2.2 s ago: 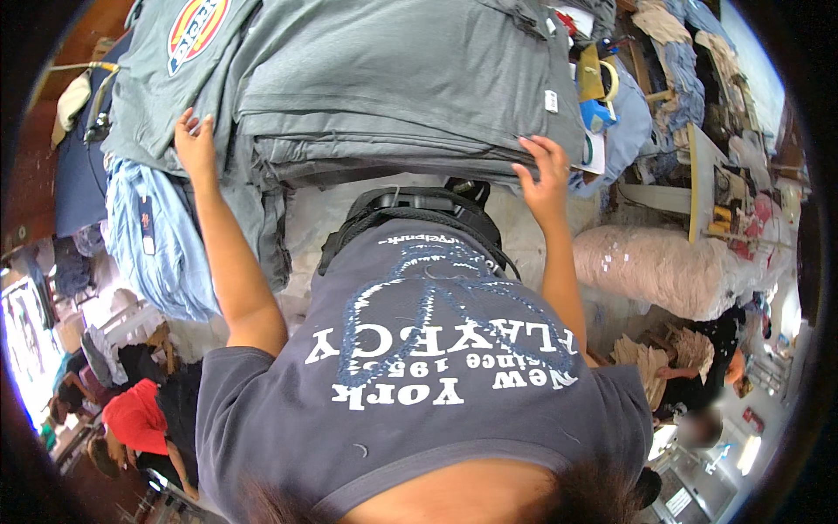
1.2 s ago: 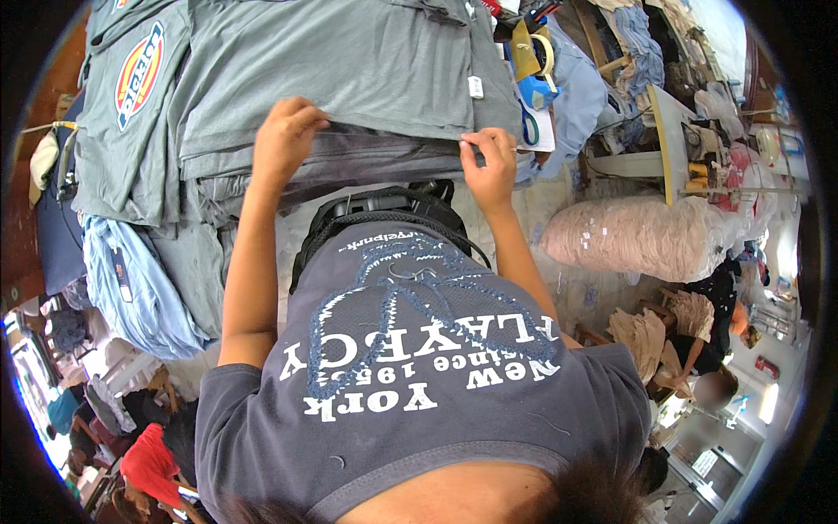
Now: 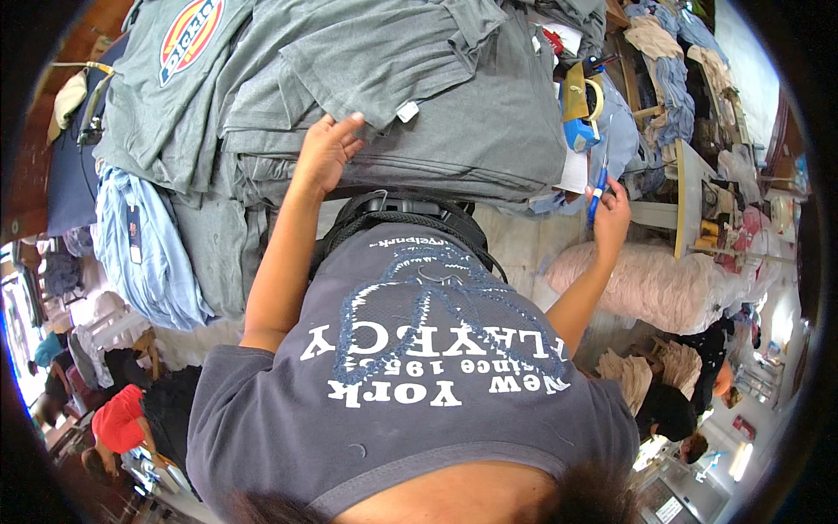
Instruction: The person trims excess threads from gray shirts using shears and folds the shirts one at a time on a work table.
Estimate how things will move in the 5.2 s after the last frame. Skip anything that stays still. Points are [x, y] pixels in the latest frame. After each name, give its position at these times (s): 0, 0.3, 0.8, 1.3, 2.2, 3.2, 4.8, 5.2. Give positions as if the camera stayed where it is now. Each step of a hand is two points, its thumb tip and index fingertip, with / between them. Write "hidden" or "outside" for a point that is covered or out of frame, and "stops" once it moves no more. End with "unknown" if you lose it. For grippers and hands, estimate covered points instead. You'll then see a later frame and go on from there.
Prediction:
blue-handled scissors: [600, 186] [486, 180] [438, 164] [439, 163] [425, 145] [423, 148] [609, 110] [607, 112]
left hand: [357, 118]/[355, 114] [387, 137]/[383, 120] [391, 137]/[390, 124] [380, 126]/[375, 110] [380, 124]/[360, 99] [382, 130]/[366, 103] [266, 78]/[260, 88] [264, 82]/[262, 86]
right hand: [589, 192]/[603, 177] [483, 190]/[494, 157] [436, 197]/[453, 158] [440, 198]/[455, 162] [423, 182]/[442, 143] [424, 184]/[439, 150] [589, 111]/[612, 103] [594, 125]/[607, 107]

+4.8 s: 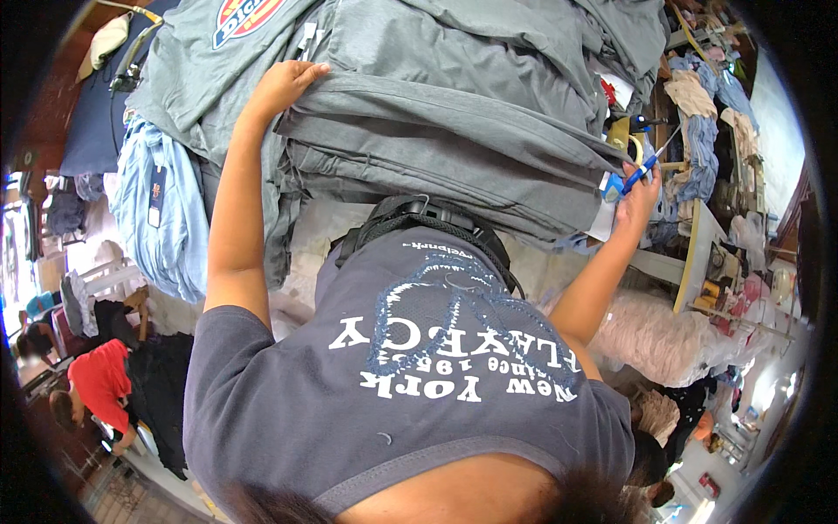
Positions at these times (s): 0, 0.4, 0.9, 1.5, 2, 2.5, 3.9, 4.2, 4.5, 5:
gray Dickies T-shirt: [452, 72] [457, 74] [463, 82] [483, 85] [508, 132] [523, 67] [472, 92] [469, 187] [504, 146] [531, 126]
blue-handled scissors: [644, 168] [643, 171] [641, 160] [595, 207] [598, 221] stops
left hand: [329, 67]/[319, 75] [326, 70]/[320, 73] [330, 101]/[318, 77] [436, 103]/[433, 91] [458, 300]/[457, 283] [508, 135]/[496, 107] [430, 107]/[428, 98] [318, 3]/[380, 11] [392, 144]/[379, 120] [350, 94]/[386, 32]
right hand: [625, 165]/[647, 161] [629, 180]/[643, 164] [628, 177]/[645, 154] [595, 219]/[601, 208] [470, 141]/[474, 137] [560, 67]/[550, 65] [554, 119]/[550, 117] [654, 144]/[633, 130] [519, 208]/[532, 194] [716, 181]/[714, 119]

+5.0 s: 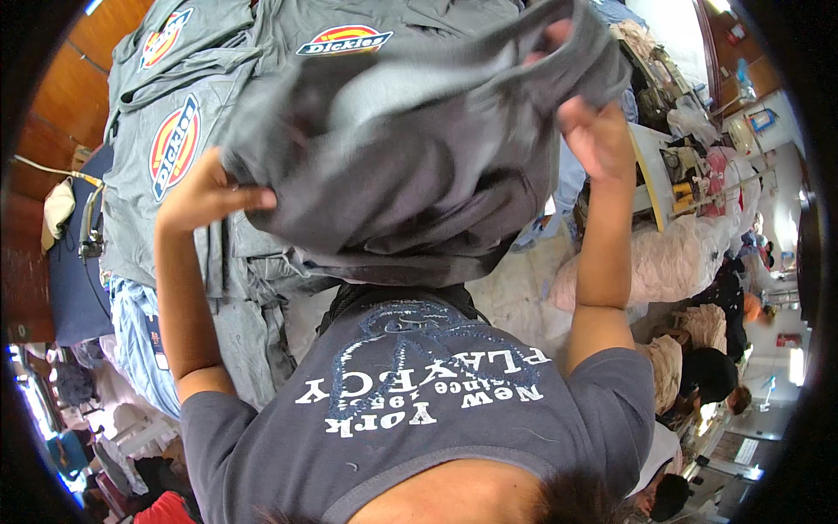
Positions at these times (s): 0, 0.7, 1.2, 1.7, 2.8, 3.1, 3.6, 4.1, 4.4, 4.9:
gray Dickies T-shirt: [406, 164] [381, 137] [384, 138] [375, 139] [371, 79] [456, 45] [411, 104] [427, 7] [353, 156] [350, 175]
left hand: [271, 205]/[277, 143] [277, 100]/[248, 87] [378, 235]/[382, 206] [292, 217]/[289, 206] [374, 119]/[362, 103] [330, 121]/[331, 96] [164, 35]/[177, 22] [86, 127]/[90, 95] [220, 238]/[215, 219] [229, 241]/[226, 233]
right hand: [582, 102]/[559, 52] [484, 98]/[477, 91] [487, 185]/[490, 176] [586, 139]/[585, 141] outside unknown

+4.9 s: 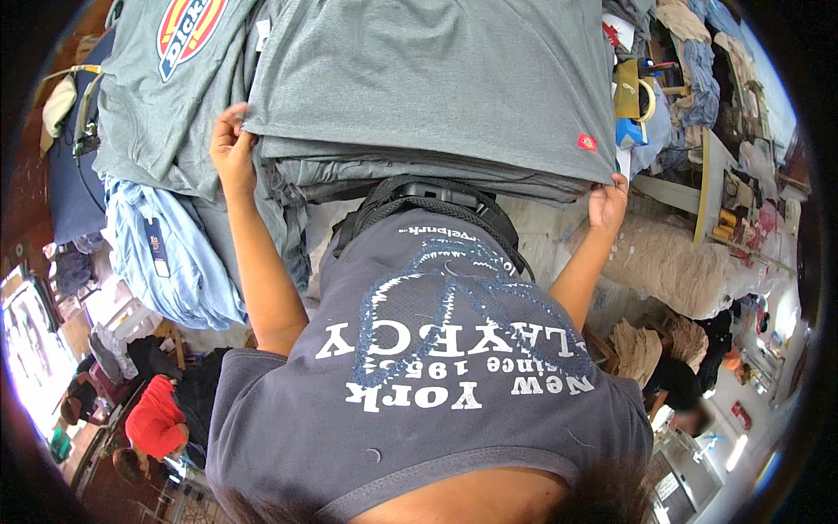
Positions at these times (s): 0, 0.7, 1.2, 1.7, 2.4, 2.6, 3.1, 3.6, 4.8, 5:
gray Dickies T-shirt: [426, 72] [425, 84] [425, 79] [445, 75] [443, 68] [448, 67] [468, 61] [473, 38] [457, 81] [462, 96]
left hand: [253, 128]/[250, 119] [254, 130]/[237, 116] [287, 492]/outside unknown
right hand: [605, 181]/[616, 177] [618, 174]/[619, 160] [604, 168]/[612, 157] [598, 162]/[604, 152] [625, 162]/[602, 147] [625, 162]/[603, 147] [628, 110]/[607, 108] [628, 116]/[637, 103] [614, 147]/[619, 145] [603, 151]/[609, 153]

